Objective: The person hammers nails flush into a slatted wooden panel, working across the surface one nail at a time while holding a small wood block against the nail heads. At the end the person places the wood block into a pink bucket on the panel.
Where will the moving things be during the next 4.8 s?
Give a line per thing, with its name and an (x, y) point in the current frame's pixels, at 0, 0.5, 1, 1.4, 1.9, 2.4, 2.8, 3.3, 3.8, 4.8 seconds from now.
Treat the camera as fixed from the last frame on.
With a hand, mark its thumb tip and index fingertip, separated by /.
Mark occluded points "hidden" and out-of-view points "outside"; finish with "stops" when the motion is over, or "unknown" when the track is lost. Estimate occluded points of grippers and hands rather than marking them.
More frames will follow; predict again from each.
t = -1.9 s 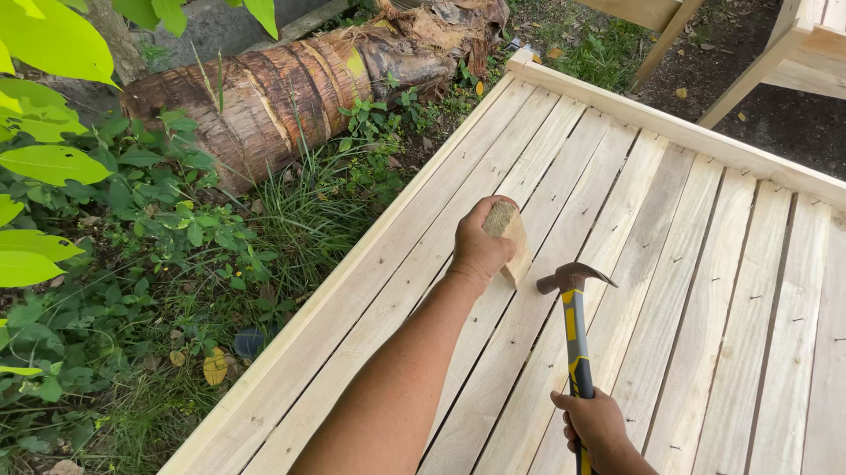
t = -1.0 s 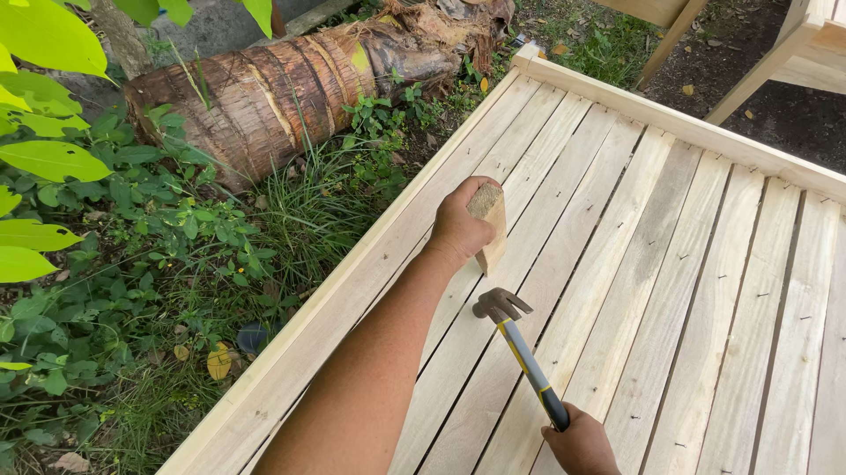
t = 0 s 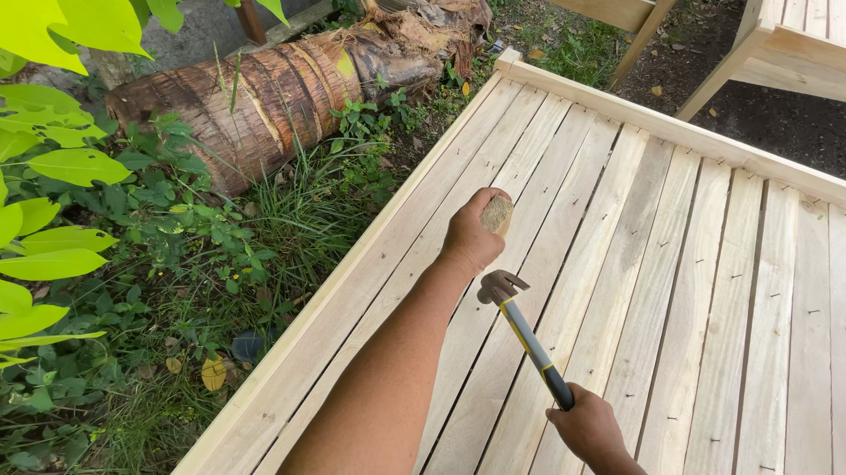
claw hammer with yellow, grey and black handle: (527, 338) (538, 347) (581, 349) (604, 351) (587, 354) (553, 377) (565, 370) (548, 377) (599, 379) (618, 386)
wedge-shaped wood block: (496, 219) (475, 221) (520, 240) (542, 247) (542, 247) (545, 238) (544, 236) (541, 243) (597, 222) (571, 252)
left hand: (495, 239)/(507, 199) (478, 229)/(471, 189) (514, 251)/(508, 206) (541, 260)/(544, 223) (544, 259)/(546, 218) (546, 265)/(551, 213) (545, 264)/(549, 213) (540, 266)/(543, 214) (585, 245)/(600, 205) (565, 264)/(566, 221)
right hand: (549, 412)/(558, 405) (562, 424)/(572, 419) (586, 431)/(601, 424) (593, 424)/(607, 428) (563, 418)/(576, 420) (574, 447)/(579, 426) (571, 439)/(578, 424) (576, 446)/(577, 429) (616, 463)/(621, 449) (617, 472)/(626, 463)

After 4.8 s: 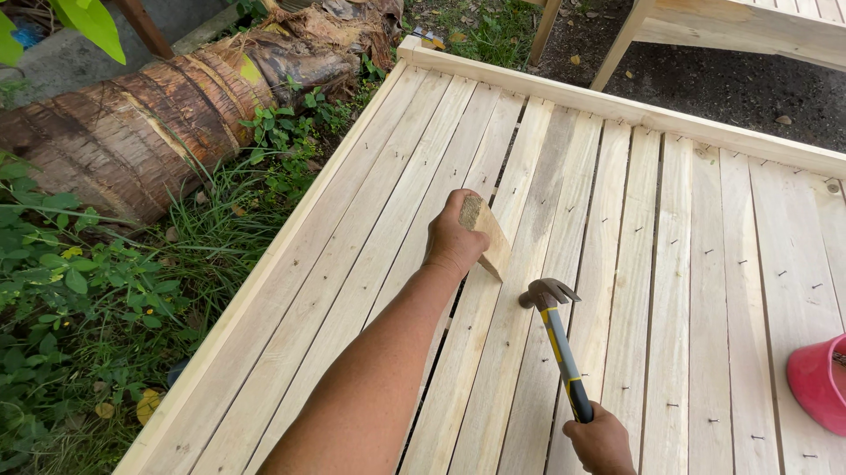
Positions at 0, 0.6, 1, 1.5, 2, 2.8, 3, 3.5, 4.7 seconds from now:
claw hammer with yellow, grey and black handle: (562, 348) (567, 334) (582, 269) (589, 249) (580, 268) (604, 295) (602, 294) (609, 245) (593, 275)
wedge-shaped wood block: (485, 230) (490, 224) (500, 211) (495, 211) (490, 215) (504, 220) (503, 214) (498, 210) (504, 228)
left hand: (481, 242)/(476, 199) (488, 238)/(479, 196) (498, 230)/(484, 207) (497, 229)/(482, 214) (492, 230)/(482, 220) (510, 238)/(495, 221) (510, 235)/(498, 228) (501, 227)/(487, 218) (512, 250)/(496, 236)
right hand: (568, 430)/(577, 420) (560, 400)/(570, 395) (567, 339)/(575, 334) (570, 323)/(583, 327) (576, 342)/(589, 336) (586, 367)/(602, 366) (582, 366)/(596, 365) (583, 326)/(603, 332) (589, 356)/(601, 346)

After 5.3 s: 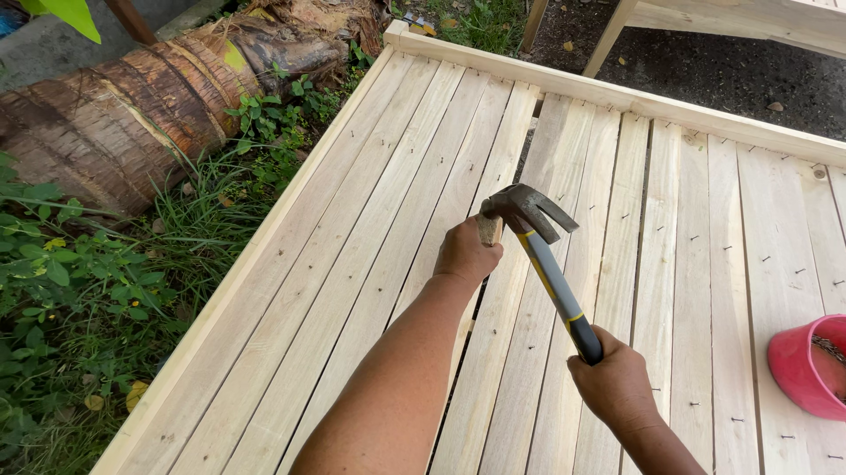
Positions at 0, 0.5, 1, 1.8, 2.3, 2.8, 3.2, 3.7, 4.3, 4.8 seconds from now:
claw hammer with yellow, grey and black handle: (555, 285) (530, 352) (577, 280) (543, 351) (512, 348) (508, 357) (503, 358) (584, 341) (581, 342) (574, 334)
wedge-shaped wood block: (489, 230) (480, 220) (483, 219) (479, 222) (482, 219) (482, 218) (484, 217) (511, 245) (503, 278) (486, 227)
left hand: (498, 245)/(486, 225) (488, 243)/(471, 227) (490, 241)/(469, 225) (480, 241)/(467, 227) (484, 242)/(473, 231) (484, 242)/(472, 229) (486, 243)/(469, 228) (512, 275)/(510, 224) (511, 309)/(510, 253) (511, 262)/(493, 213)
right hand: (571, 361)/(581, 345) (561, 428)/(566, 412) (575, 351)/(587, 354) (572, 416)/(577, 395) (547, 408)/(547, 404) (550, 419)/(545, 414) (548, 420)/(540, 413) (590, 421)/(596, 411) (591, 420)/(592, 408) (577, 406)/(580, 399)

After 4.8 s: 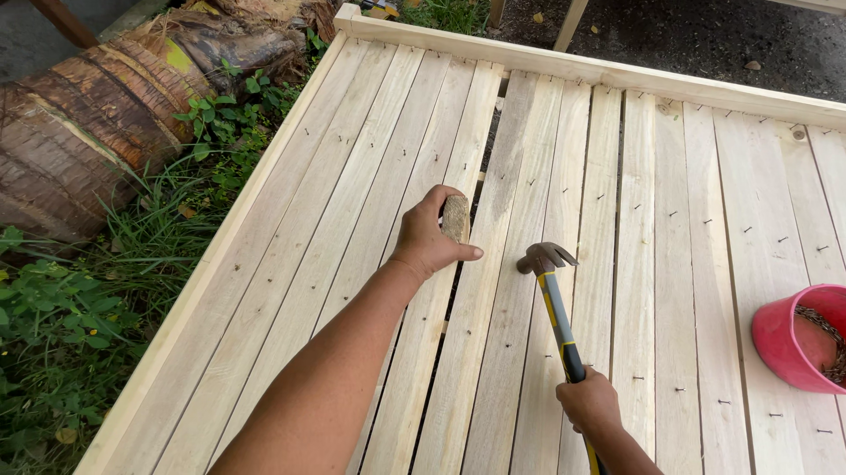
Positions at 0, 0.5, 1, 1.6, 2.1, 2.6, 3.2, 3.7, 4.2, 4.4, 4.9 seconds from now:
claw hammer with yellow, grey and black handle: (559, 319) (545, 316) (547, 322) (556, 330) (572, 325) (558, 335) (526, 367) (515, 348) (510, 352) stops
wedge-shaped wood block: (456, 220) (476, 201) (536, 147) (500, 203) (520, 215) (518, 219) (514, 212) (507, 210) (482, 223) (482, 222) (482, 214)
left hand: (485, 256)/(463, 205) (482, 226)/(479, 186) (540, 173)/(543, 123) (515, 228)/(510, 181) (533, 248)/(523, 186) (529, 251)/(521, 191) (524, 242)/(518, 184) (519, 242)/(510, 184) (496, 253)/(487, 198) (493, 250)/(489, 196) (493, 242)/(485, 188)
right hand: (566, 393)/(569, 385) (544, 387)/(552, 376) (535, 387)/(546, 381) (547, 401)/(557, 394) (531, 367)/(545, 369) (572, 420)/(581, 411) (581, 429)/(574, 421) (574, 414)/(566, 410) (549, 412)/(557, 418) (533, 416)/(548, 420) (536, 415)/(551, 425)

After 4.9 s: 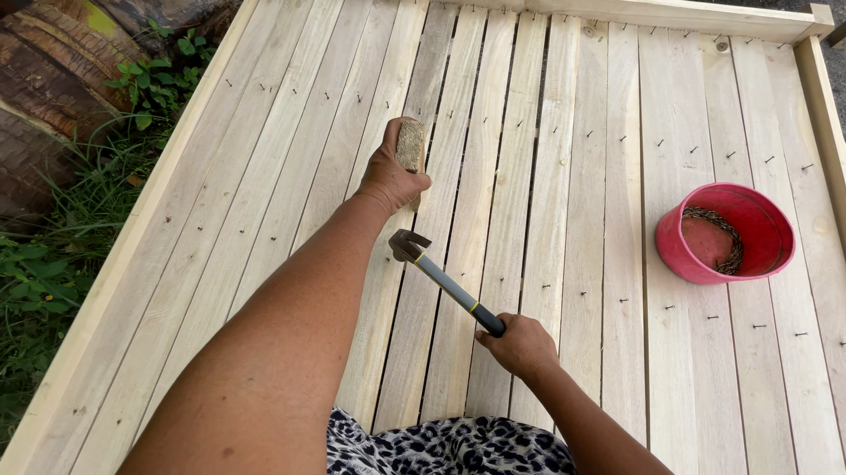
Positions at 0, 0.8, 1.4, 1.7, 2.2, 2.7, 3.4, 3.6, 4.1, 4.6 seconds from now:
claw hammer with yellow, grey and black handle: (449, 285) (452, 298) (520, 287) (521, 291) (515, 292) (528, 287) (543, 262) (519, 293) (484, 301) (472, 311)
wedge-shaped wood block: (411, 152) (423, 158) (433, 175) (486, 173) (446, 158) (433, 149) (446, 159) (448, 157) (442, 158) (439, 160)
left hand: (425, 178)/(412, 125) (436, 187)/(426, 134) (447, 193)/(433, 145) (477, 195)/(489, 140) (462, 180)/(446, 130) (449, 167)/(430, 115) (459, 183)/(447, 124) (460, 182)/(447, 122) (455, 181)/(441, 120) (454, 184)/(437, 122)
right hand: (477, 337)/(494, 345) (485, 347)/(499, 351) (515, 346)/(532, 350) (520, 348)/(534, 352) (507, 347)/(521, 350) (518, 339)/(535, 344) (535, 321)/(548, 321) (541, 354)/(555, 353) (521, 361)/(528, 362) (515, 366)/(520, 364)

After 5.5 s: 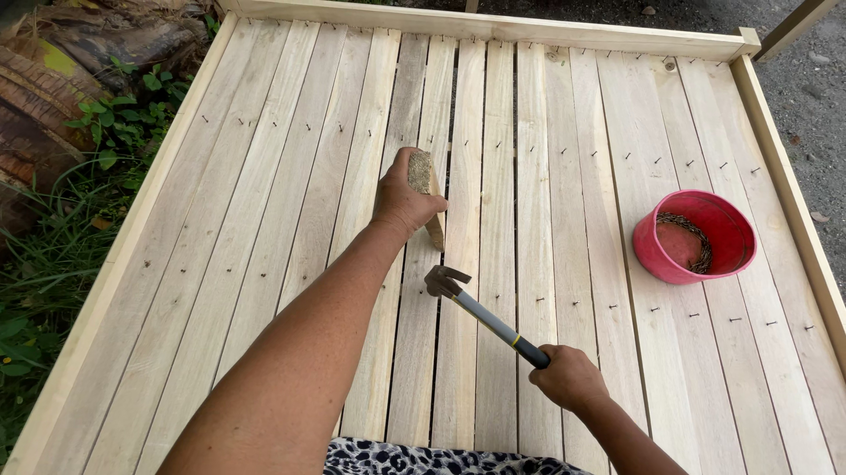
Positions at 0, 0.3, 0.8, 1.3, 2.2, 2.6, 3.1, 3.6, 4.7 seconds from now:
claw hammer with yellow, grey and black handle: (488, 321) (557, 312) (549, 311) (552, 263) (529, 252) (550, 288) (541, 318) (566, 238) (505, 328)
wedge-shaped wood block: (426, 186) (494, 142) (459, 179) (463, 179) (464, 200) (457, 189) (467, 183) (471, 186) (460, 189)
left hand: (448, 207)/(426, 158) (500, 174)/(495, 122) (477, 200)/(457, 150) (482, 199)/(459, 152) (481, 207)/(463, 168) (468, 210)/(448, 164) (481, 205)/(465, 158) (482, 206)/(468, 164) (474, 214)/(455, 163)
right hand: (536, 377)/(537, 372) (557, 373)/(565, 374) (548, 375)/(556, 372) (539, 322)/(549, 325) (536, 321)/(547, 325) (554, 357)/(564, 363) (557, 386)/(567, 392) (554, 309)/(566, 316) (547, 393)/(548, 392)

